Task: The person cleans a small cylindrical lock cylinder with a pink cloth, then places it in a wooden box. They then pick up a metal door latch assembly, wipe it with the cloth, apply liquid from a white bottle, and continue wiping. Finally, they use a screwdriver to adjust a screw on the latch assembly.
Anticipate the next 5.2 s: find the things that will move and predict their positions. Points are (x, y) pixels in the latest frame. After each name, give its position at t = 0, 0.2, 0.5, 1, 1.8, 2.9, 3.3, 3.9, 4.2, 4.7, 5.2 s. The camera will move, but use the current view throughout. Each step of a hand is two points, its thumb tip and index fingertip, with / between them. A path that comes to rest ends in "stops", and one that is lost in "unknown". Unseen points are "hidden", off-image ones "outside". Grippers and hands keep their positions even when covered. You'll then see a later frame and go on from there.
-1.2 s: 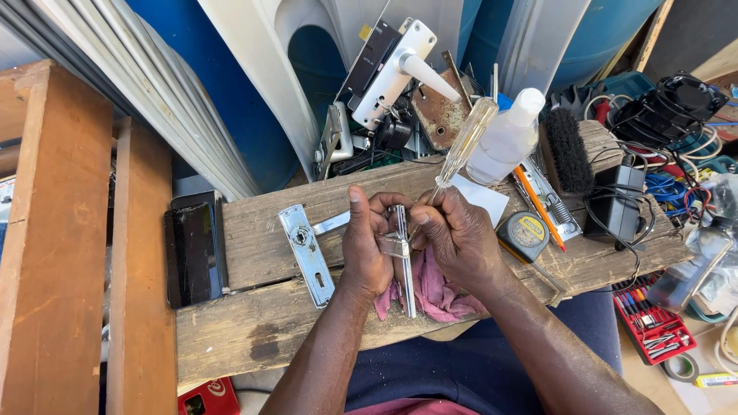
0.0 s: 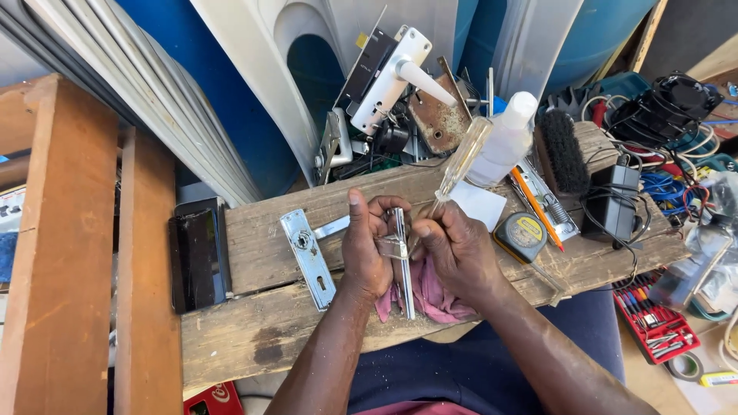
chrome door handle with backplate: (404, 261) (403, 262) (405, 261) (404, 261) (404, 263) (397, 270) (389, 289) (383, 288) (384, 282) stops
clear-handled screwdriver: (453, 175) (460, 191) (454, 178) (453, 186) (455, 190) (410, 224) (407, 237) (408, 239) (411, 235) (533, 275) (526, 288)
left hand: (347, 196)/(410, 205) (349, 196)/(407, 205) (348, 196)/(411, 205) (350, 196)/(407, 204) (349, 195)/(408, 204) (345, 195)/(404, 212) (370, 225)/(398, 224) (388, 221)/(403, 237) (396, 215)/(408, 235) (402, 223)/(411, 239) (400, 221)/(410, 236)
right hand: (418, 225)/(415, 233) (419, 240)/(418, 249) (416, 227)/(417, 232) (419, 235)/(415, 242) (417, 240)/(417, 243) (420, 234)/(411, 223) (417, 244)/(401, 227) (417, 239)/(412, 251) (424, 240)/(412, 228) (430, 241)/(416, 230) (421, 252)/(408, 243)

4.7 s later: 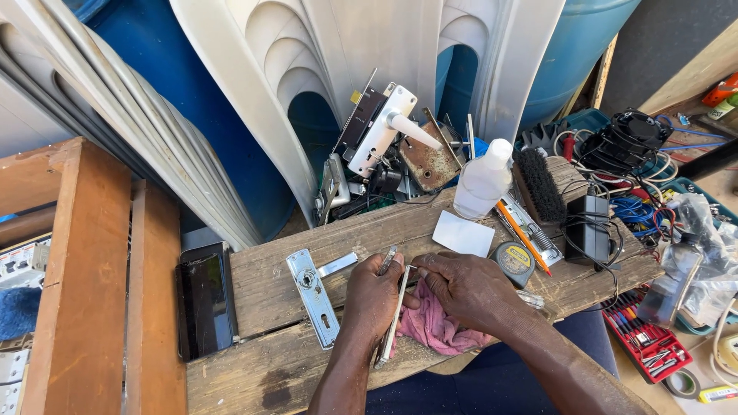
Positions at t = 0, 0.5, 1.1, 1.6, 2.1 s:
clear-handled screwdriver: (525, 297) (520, 310) (528, 315) stops
right hand: (428, 270)/(413, 261) (420, 281)/(408, 274) (425, 280)/(413, 273) (424, 278)/(415, 272) (418, 279)/(416, 287)

